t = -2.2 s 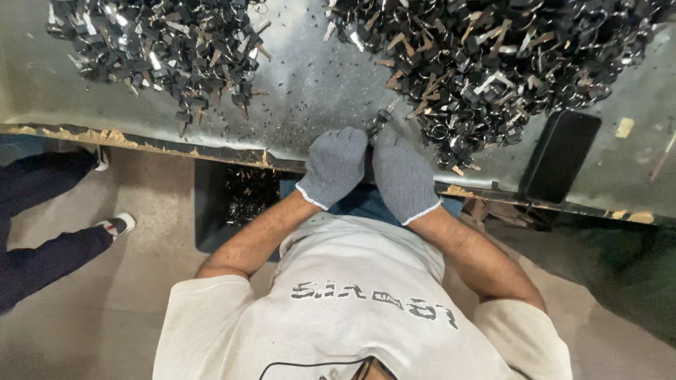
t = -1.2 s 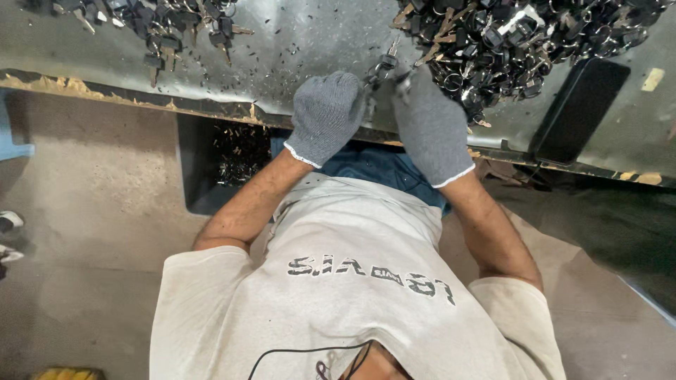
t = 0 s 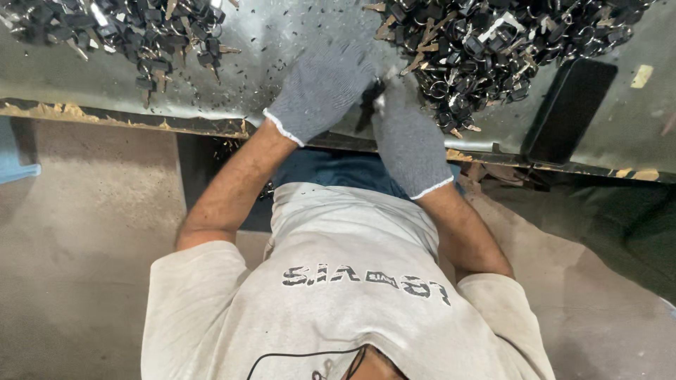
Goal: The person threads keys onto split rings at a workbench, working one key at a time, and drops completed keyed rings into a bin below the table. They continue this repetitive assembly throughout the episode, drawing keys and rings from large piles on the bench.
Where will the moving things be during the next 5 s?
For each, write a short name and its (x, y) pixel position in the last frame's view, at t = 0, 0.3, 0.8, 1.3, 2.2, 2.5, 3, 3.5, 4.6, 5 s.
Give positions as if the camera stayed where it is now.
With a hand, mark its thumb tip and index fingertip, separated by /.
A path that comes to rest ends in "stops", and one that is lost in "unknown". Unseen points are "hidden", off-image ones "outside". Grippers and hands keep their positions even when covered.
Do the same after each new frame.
black-headed keys on a ring: (374, 87) (364, 81) (361, 76) (373, 87) (276, 42) (237, 23) stops
black-headed keys on a ring: hidden hidden hidden hidden hidden hidden (375, 95) (362, 76) (366, 74) (368, 77)
small metal hand tool: (380, 102) (371, 94) (375, 98) (378, 101) (366, 90) (367, 106) (366, 98) (366, 90) (384, 85) hidden
left hand: (360, 79)/(369, 62) (351, 97)/(345, 78) (346, 100)/(351, 63) (348, 103)/(343, 95) unknown
right hand: (376, 120)/(396, 82) (367, 113)/(381, 78) (369, 102)/(382, 93) (372, 114)/(384, 102) (366, 104)/(382, 76) (368, 117)/(380, 76) (372, 139)/(378, 114) (365, 103)/(380, 71) (376, 93)/(391, 78) (375, 99)/(386, 75)

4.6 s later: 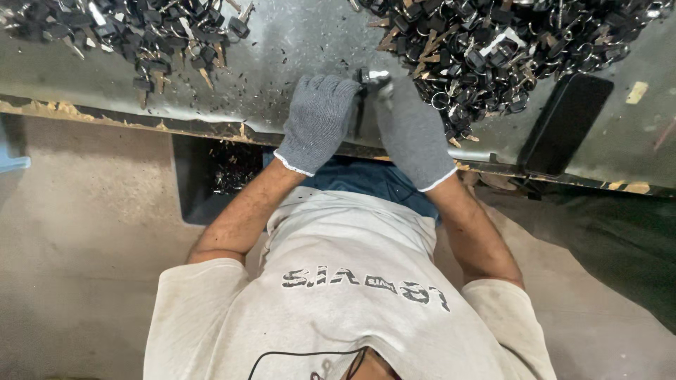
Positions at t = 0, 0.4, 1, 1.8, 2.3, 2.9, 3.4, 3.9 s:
black-headed keys on a ring: (367, 80) (369, 83) (363, 81) (359, 97) (367, 80) stops
small metal hand tool: (384, 92) hidden hidden hidden (368, 100) (383, 108) (378, 95) hidden
left hand: (350, 104)/(355, 85) (351, 102)/(356, 83) (345, 107)/(359, 84) (350, 119)/(346, 115) (351, 115)/(343, 112) (352, 92)/(347, 64) (344, 102)/(348, 81) (340, 105)/(356, 73)
right hand: (376, 99)/(392, 85) (375, 105)/(386, 82) (364, 124)/(373, 89) (366, 109)/(382, 98) (362, 118)/(377, 91) (378, 119)/(396, 95) (368, 109)/(382, 83) (366, 108)/(377, 95)

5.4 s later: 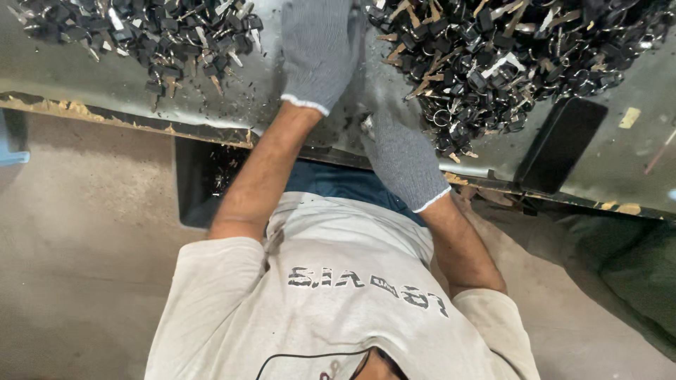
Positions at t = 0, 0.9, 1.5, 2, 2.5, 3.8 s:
black-headed keys on a ring: hidden (370, 85) (357, 89) (359, 91) (366, 99) (357, 94)
small metal hand tool: (368, 123) (375, 107) hidden hidden (367, 118) (366, 123)
left hand: (363, 13)/(353, 2) (350, 110)/(351, 96) (346, 112)/(358, 86) (351, 114)/(348, 104) (354, 128)/(343, 126) (348, 112)/(354, 83)
right hand: (367, 137)/(380, 106) (369, 122)/(381, 105) (368, 123)/(380, 103) (369, 119)/(384, 86) (355, 132)/(370, 87) (365, 136)/(379, 94)

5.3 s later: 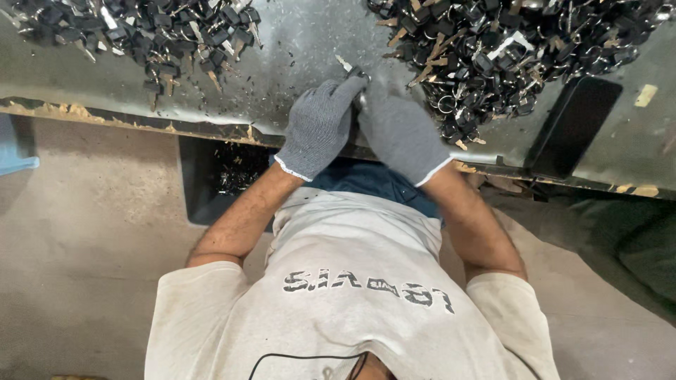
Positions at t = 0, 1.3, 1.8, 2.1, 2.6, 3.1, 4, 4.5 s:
black-headed keys on a ring: hidden hidden (367, 76) (372, 75) (374, 76) (368, 83) (370, 92) (368, 99)
right hand: (355, 111)/(372, 68) (367, 119)/(384, 87) (372, 122)/(385, 98) (376, 106)/(391, 93) (379, 108)/(388, 96) (371, 114)/(383, 85) (368, 123)/(382, 97) (374, 124)/(392, 103)

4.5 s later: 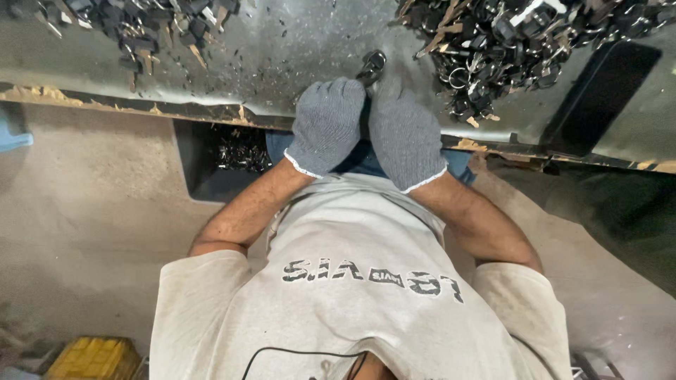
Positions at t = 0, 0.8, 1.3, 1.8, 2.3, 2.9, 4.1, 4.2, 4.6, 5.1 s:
black-headed keys on a ring: (371, 68) (371, 51) (371, 61) (375, 58) hidden hidden hidden hidden hidden hidden
black-headed keys on a ring: hidden hidden hidden hidden (399, 13) (369, 41) (377, 44) (375, 46) (374, 66) (370, 54)
small metal hand tool: (381, 80) (399, 77) (399, 64) hidden hidden hidden hidden (386, 64) hidden hidden
left hand: (355, 104)/(354, 95) (368, 78)/(364, 62) (358, 80)/(358, 66) (357, 68)/(355, 56) (415, 28)/outside (356, 73)/(359, 56) (353, 78)/(363, 49) (355, 75)/(357, 41) (353, 76)/(349, 61) (351, 87)/(363, 52)
right hand: (377, 96)/(397, 72) (392, 93)/(413, 60) (380, 82)/(400, 65) (382, 80)/(397, 43) (379, 104)/(394, 81) (378, 84)/(396, 49) (370, 94)/(385, 59) (368, 86)/(386, 61) (384, 95)/(395, 65) (366, 99)/(378, 65)

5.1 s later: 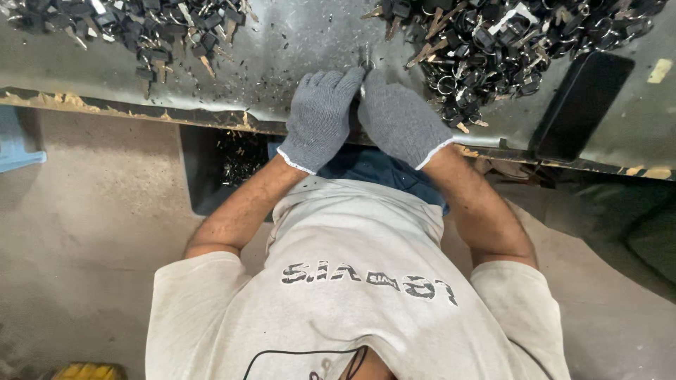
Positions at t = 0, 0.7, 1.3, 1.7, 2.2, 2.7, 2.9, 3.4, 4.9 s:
black-headed keys on a ring: hidden hidden hidden hidden (386, 52) (370, 60) (360, 61) (364, 59) (370, 80)
small metal hand tool: hidden (381, 88) (374, 86) (369, 84) (370, 80) (371, 77) (372, 76) hidden hidden
left hand: (348, 100)/(359, 67) (346, 85)/(350, 66) (345, 90)/(341, 82) (339, 82)/(333, 81) (381, 58)/(384, 35) (351, 85)/(356, 72) (354, 84)/(355, 70) (351, 84)/(358, 64) (353, 89)/(347, 81)
right hand: (363, 112)/(374, 81) (373, 101)/(391, 70) (372, 103)/(386, 76) (366, 102)/(380, 73) (375, 114)/(388, 75) (378, 93)/(390, 67) (371, 92)/(380, 72) (377, 91)/(384, 77) (375, 100)/(393, 75)

